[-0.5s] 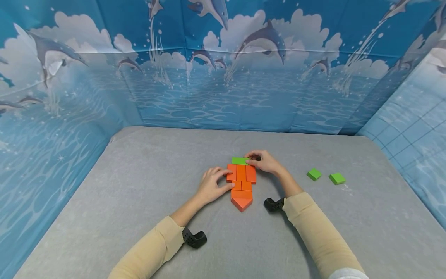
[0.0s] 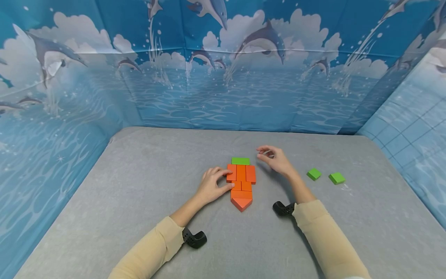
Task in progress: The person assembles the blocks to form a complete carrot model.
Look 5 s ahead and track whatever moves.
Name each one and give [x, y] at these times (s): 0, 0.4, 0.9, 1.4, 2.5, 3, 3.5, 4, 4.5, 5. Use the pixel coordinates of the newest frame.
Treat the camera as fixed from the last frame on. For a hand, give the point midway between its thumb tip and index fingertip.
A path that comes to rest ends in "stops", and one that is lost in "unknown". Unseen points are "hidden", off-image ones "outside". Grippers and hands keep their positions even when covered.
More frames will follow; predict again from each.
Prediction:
small green square block: [314, 174] [314, 174] [314, 174] [314, 173] [268, 153] [254, 155] stops
right hand: [264, 153] [296, 156] [322, 167] [321, 172] [276, 153] [261, 154] unknown

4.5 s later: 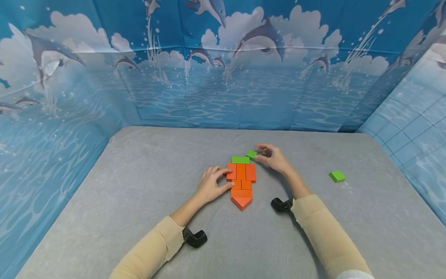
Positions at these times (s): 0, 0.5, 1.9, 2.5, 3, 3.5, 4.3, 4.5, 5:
small green square block: [337, 176] [337, 176] [338, 176] [329, 177] [319, 168] [275, 147] [235, 147] [231, 150] [230, 151]
right hand: [263, 151] [300, 152] [344, 175] [336, 175] [326, 167] [283, 147] [243, 148] [240, 149] [239, 149]

